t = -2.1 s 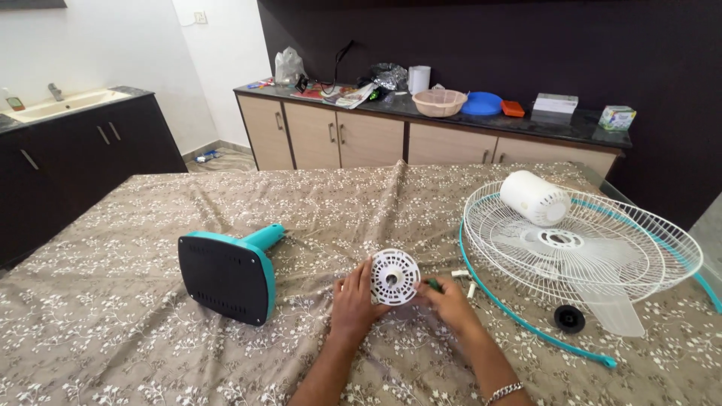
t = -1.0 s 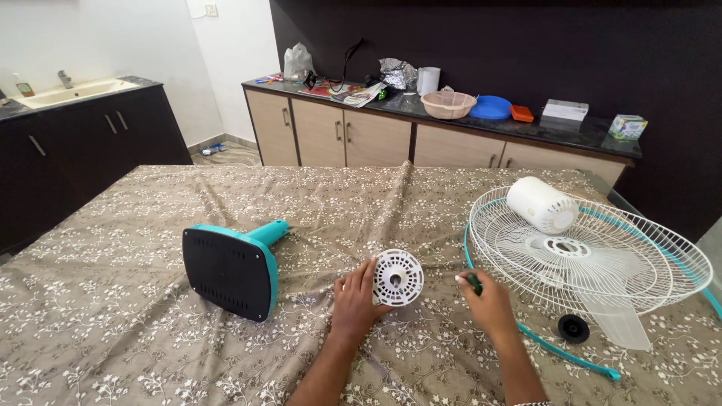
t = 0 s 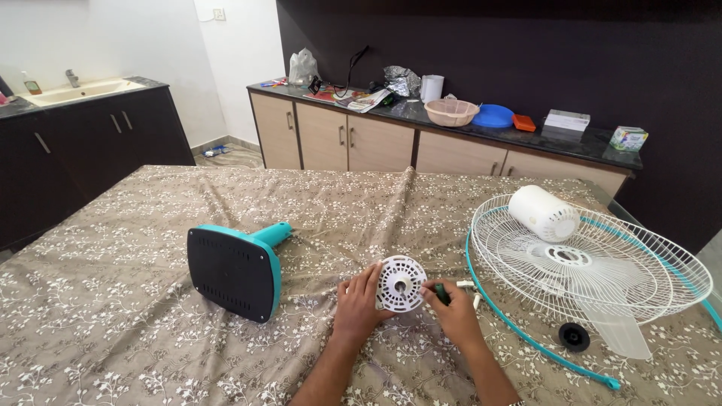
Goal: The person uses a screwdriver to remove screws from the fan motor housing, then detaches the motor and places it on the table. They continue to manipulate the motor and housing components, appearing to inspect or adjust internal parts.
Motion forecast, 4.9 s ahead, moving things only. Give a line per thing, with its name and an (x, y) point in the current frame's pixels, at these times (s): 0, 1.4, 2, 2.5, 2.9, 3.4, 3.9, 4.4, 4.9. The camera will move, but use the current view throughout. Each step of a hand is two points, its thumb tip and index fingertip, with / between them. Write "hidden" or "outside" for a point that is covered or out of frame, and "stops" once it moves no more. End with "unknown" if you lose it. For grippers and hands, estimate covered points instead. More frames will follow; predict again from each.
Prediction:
green-handled screwdriver: (437, 291) (430, 280) (425, 281) (429, 281) (432, 278) (444, 273) (436, 284) (434, 284) (429, 282)
right hand: (424, 291)/(423, 289) (419, 281)/(423, 283) (413, 282)/(421, 282) (417, 281)/(420, 285) (418, 280)/(426, 279) (445, 281)/(444, 275) (436, 289)/(441, 280) (429, 290)/(439, 280) (422, 288)/(432, 277)

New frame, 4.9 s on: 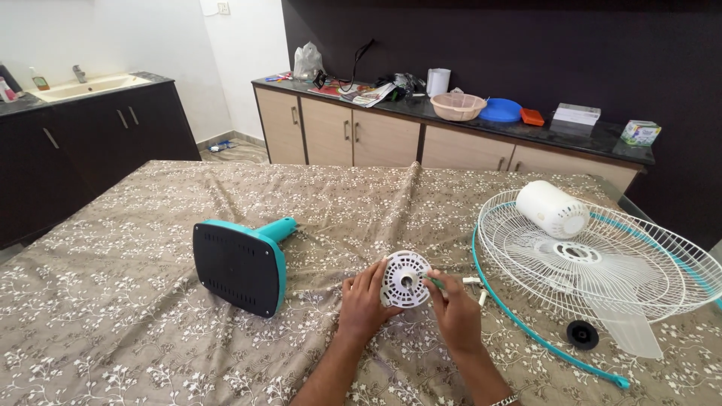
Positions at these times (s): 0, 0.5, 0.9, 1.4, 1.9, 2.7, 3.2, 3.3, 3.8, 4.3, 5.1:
right hand: (426, 285)/(436, 274) (429, 291)/(429, 269) (423, 293)/(419, 275) (426, 286)/(426, 266) (435, 289)/(432, 274) (427, 292)/(430, 283) (434, 288)/(436, 275) (433, 288)/(434, 278) (431, 290)/(434, 271) (429, 288)/(429, 275) (434, 288)/(436, 271)

